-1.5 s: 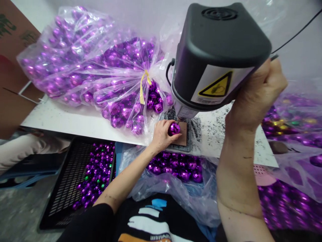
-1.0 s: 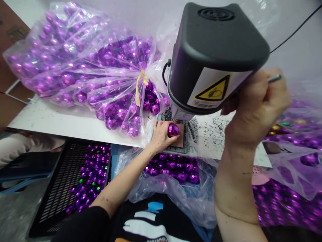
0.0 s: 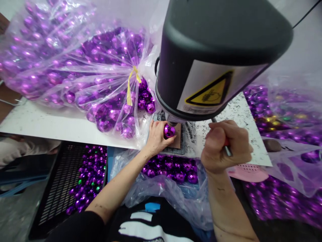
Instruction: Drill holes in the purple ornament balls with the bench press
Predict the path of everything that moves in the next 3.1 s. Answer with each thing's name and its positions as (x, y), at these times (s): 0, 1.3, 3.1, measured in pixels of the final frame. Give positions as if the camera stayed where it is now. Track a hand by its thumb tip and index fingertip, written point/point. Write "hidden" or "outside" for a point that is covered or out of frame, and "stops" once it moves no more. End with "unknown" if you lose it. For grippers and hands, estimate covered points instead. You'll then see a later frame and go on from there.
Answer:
drill press lever with red grip: (223, 142) (272, 63) hidden
left hand: (173, 135)/(169, 126) (173, 138)/(168, 126) (165, 144)/(162, 126)
right hand: (210, 130)/(208, 127) (271, 30)/(240, 75) unknown

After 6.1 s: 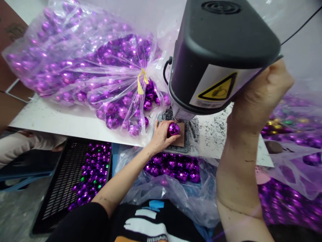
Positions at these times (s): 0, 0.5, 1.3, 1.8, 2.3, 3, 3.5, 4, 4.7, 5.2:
shiny purple ornament ball: hidden hidden hidden hidden hidden hidden (155, 117) (164, 128) (172, 130) (174, 128)
drill press lever with red grip: (274, 62) (240, 130) (227, 137) (222, 138) (234, 128) (273, 62) (270, 62) (273, 61) (272, 61) (275, 59)
left hand: (179, 135)/(174, 124) (179, 135)/(174, 124) (178, 134)/(174, 124) (178, 134)/(173, 125) (178, 135)/(174, 124) (167, 143)/(166, 133) (160, 117)/(157, 110) (163, 125)/(166, 124) (175, 134)/(173, 122) (179, 132)/(174, 124)
right hand: (265, 52)/(237, 78) (227, 120)/(220, 119) (214, 129)/(212, 125) (212, 131)/(210, 124) (230, 122)/(221, 115) (269, 41)/(246, 81) (263, 44)/(238, 77) (276, 45)/(245, 78) (274, 43)/(249, 78) (273, 44)/(250, 78)

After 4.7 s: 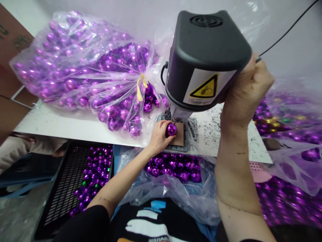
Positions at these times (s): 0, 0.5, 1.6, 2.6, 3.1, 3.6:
shiny purple ornament ball: (171, 130) (174, 129) (173, 130) (173, 130) (166, 151) hidden
drill press lever with red grip: (254, 63) (256, 62) (220, 131) (220, 126) (253, 63) (253, 64)
left hand: (174, 134)/(172, 123) (178, 132)/(173, 124) (178, 133)/(173, 125) (178, 132)/(173, 125) (177, 159)/(169, 141) (149, 109)/(152, 104)
right hand: (252, 49)/(237, 78) (251, 50)/(238, 78) (213, 126)/(209, 119) (221, 122)/(212, 117) (255, 48)/(226, 79) (254, 44)/(226, 79)

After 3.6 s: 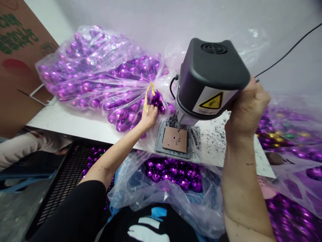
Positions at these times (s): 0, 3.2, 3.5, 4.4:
drill press lever with red grip: (254, 83) (255, 82) (244, 100) (221, 140)
left hand: (155, 114)/(158, 110) (181, 141)/(177, 130) (182, 138)/(177, 130) (181, 138)/(177, 132)

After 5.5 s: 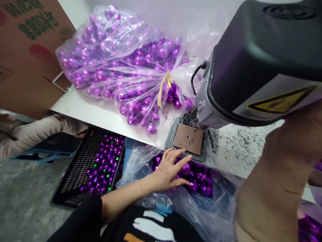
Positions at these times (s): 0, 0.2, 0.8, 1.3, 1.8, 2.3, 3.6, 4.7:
shiny purple ornament ball: hidden hidden hidden (168, 113) (179, 123) (185, 133) (171, 128) (170, 129)
left hand: (190, 179)/(190, 155) (136, 127)/(121, 118) (170, 126)/(168, 117) (171, 117)/(172, 111) (176, 120)/(180, 117) (188, 136)/(186, 125) (166, 123)/(176, 124) (167, 126)/(178, 127)

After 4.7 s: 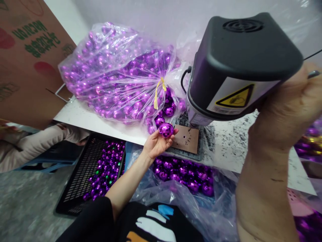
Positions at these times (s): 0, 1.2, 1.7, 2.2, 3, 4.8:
shiny purple ornament ball: (166, 130) (188, 135) (188, 135) (188, 135) (188, 135) hidden
drill press lever with red grip: (306, 77) (306, 77) (277, 127) (246, 144) (227, 140) hidden
left hand: (162, 127)/(173, 128) (194, 140)/(189, 129) (193, 138)/(188, 130) (193, 138)/(188, 130) (193, 138)/(188, 129) (178, 134)/(178, 127)
right hand: (316, 48)/(267, 92) (302, 61)/(271, 91) (267, 112)/(253, 122) (234, 133)/(232, 136) (220, 138)/(219, 135) unknown

